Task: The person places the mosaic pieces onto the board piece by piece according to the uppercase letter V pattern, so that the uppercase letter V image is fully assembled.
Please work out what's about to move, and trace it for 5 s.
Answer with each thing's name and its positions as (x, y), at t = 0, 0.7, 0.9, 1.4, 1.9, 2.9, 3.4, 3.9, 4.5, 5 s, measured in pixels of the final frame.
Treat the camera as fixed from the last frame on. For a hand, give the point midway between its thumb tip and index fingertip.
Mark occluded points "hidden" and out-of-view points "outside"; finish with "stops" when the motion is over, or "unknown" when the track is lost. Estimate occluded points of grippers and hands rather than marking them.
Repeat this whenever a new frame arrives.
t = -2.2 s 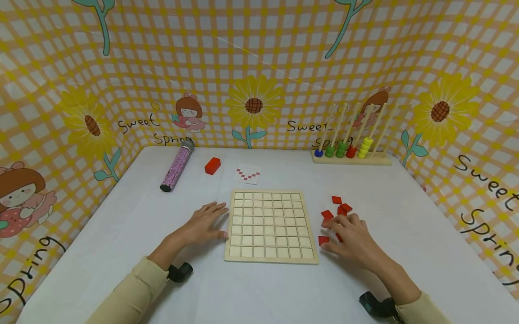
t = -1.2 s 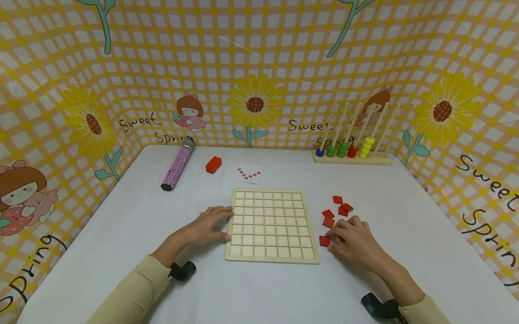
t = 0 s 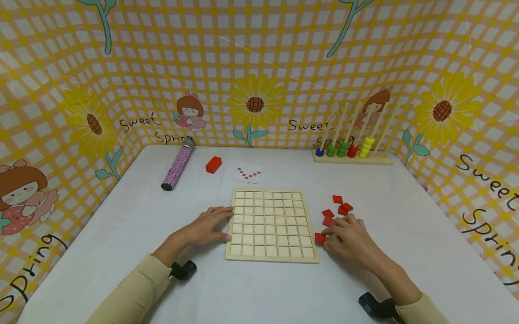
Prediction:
red square mosaic tile: (320, 238) (301, 237) (295, 237) (281, 238) (274, 239) stops
right hand: (336, 238) (318, 236) (312, 236) (298, 236) (290, 236) (287, 237) (293, 237) (312, 233) (337, 232) (347, 232)

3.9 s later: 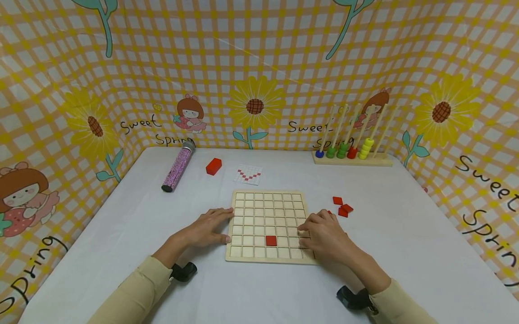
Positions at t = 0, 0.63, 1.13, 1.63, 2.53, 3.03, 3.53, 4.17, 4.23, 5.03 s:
red square mosaic tile: (343, 237) (343, 237) (343, 237) (343, 238) (343, 238) (340, 238) (326, 235) (302, 232) (299, 232) (273, 231)
right hand: (312, 235) (337, 233) (347, 233) (354, 236) (359, 238) (356, 238) (343, 236) (320, 232) (317, 231) (290, 230)

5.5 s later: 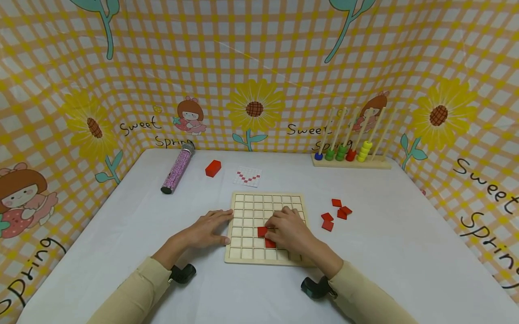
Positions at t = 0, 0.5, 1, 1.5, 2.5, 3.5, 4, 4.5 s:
right hand: (279, 230) (276, 230) (275, 231) (277, 230) (318, 225) (343, 224) stops

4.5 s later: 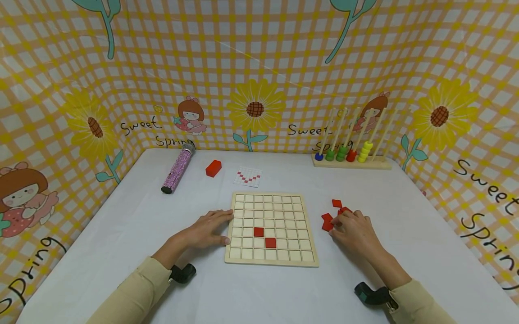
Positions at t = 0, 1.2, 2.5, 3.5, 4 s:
red square mosaic tile: (328, 226) (296, 225) (252, 222) stops
right hand: (344, 227) (313, 225) (269, 221) stops

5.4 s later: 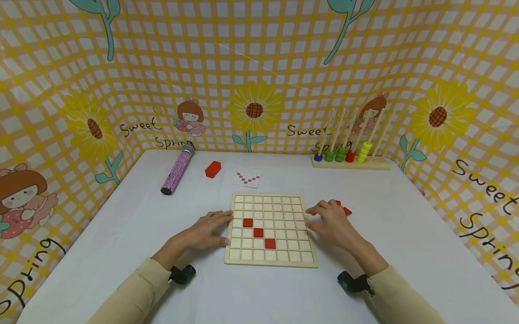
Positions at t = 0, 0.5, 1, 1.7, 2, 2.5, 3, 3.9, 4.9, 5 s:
red square mosaic tile: (326, 218) (326, 218) (326, 218) (326, 221) (326, 221) (323, 221) (309, 217) (270, 213) (245, 213) (243, 213)
right hand: (319, 218) (331, 215) (337, 217) (342, 220) (343, 221) (340, 220) (326, 217) (288, 213) (262, 213) (261, 213)

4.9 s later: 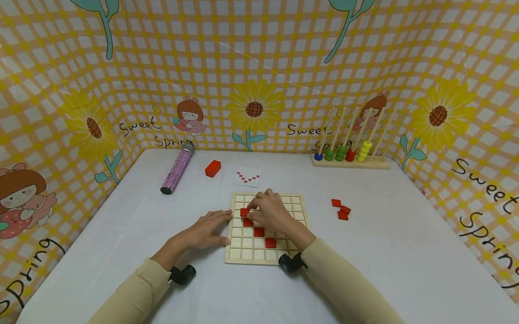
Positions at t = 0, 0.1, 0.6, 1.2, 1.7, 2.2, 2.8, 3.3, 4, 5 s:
right hand: (262, 212) (261, 212) (258, 212) (255, 212) (257, 211) (277, 211) (313, 211) (343, 209) (358, 209) (360, 209)

